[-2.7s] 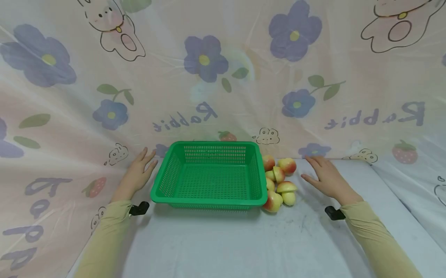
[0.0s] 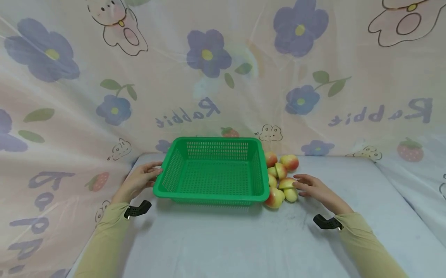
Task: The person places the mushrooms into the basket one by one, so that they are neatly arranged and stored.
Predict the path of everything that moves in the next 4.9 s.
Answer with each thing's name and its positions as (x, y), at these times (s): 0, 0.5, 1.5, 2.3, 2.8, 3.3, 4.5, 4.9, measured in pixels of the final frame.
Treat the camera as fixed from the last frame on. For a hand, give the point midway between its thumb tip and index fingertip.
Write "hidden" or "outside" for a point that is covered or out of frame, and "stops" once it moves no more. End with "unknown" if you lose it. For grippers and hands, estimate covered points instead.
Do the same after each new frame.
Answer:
yellow toy mushroom with reddish cap: (289, 188) (290, 189) (296, 187) (273, 155) (235, 148) (218, 153) (211, 164) (211, 164)
right hand: (297, 182) (294, 182) (299, 181) (275, 149) (237, 142) (220, 147) (212, 159) (214, 158)

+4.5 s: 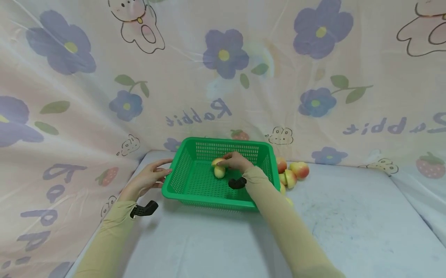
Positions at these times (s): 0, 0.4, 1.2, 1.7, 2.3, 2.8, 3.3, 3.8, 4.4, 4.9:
yellow toy mushroom with reddish cap: (220, 167) (220, 166) (214, 165) (213, 164) (207, 164) stops
right hand: (221, 161) (223, 160) (217, 161) (216, 162) (224, 155) (233, 146) (247, 139) (277, 144) (300, 176) (298, 196)

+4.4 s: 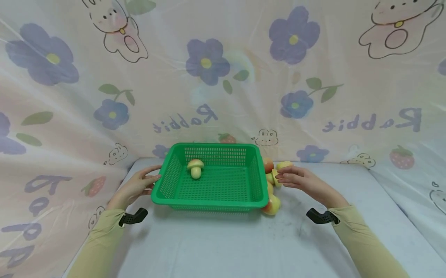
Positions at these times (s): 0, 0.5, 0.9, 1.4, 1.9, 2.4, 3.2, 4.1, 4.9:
yellow toy mushroom with reddish cap: (271, 205) (271, 205) (271, 205) (271, 204) (272, 205) (273, 205) (287, 205) (291, 200) (289, 184)
right hand: (285, 175) (284, 193) (279, 199) (277, 202) (276, 204) (275, 205) (289, 204) (292, 196) (295, 182)

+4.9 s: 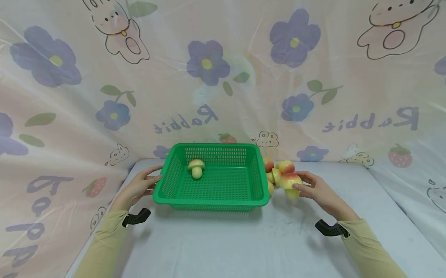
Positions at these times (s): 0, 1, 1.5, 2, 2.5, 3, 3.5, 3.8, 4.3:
yellow toy mushroom with reddish cap: (291, 185) (265, 166) (247, 159) (231, 155) (223, 154) (218, 158) (216, 162) (214, 164) (214, 167)
right hand: (295, 181) (269, 160) (250, 153) (234, 149) (225, 148) (220, 153) (218, 158) stops

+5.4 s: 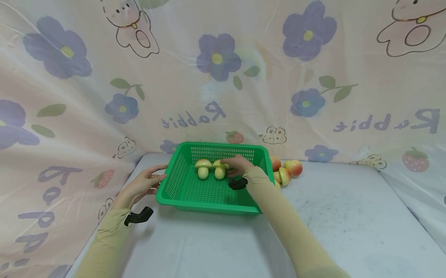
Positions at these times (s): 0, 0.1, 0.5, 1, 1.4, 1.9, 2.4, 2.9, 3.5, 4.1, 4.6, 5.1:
right hand: (227, 161) (228, 161) (232, 156) (248, 143) (275, 141) (291, 159) (293, 181) (288, 189) (279, 190) (277, 189) (279, 192) (287, 195)

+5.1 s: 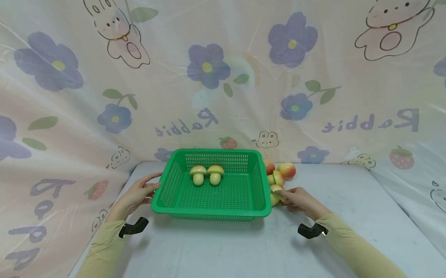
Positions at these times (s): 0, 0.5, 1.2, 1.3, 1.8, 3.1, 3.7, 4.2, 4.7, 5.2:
yellow toy mushroom with reddish cap: (276, 195) (280, 197) (282, 197) (283, 197) (287, 194) (273, 175) (254, 164) (242, 158) (235, 159) (233, 164)
right hand: (281, 197) (286, 195) (287, 193) (288, 192) (293, 189) (279, 171) (257, 158) (245, 153) (237, 154) (234, 160)

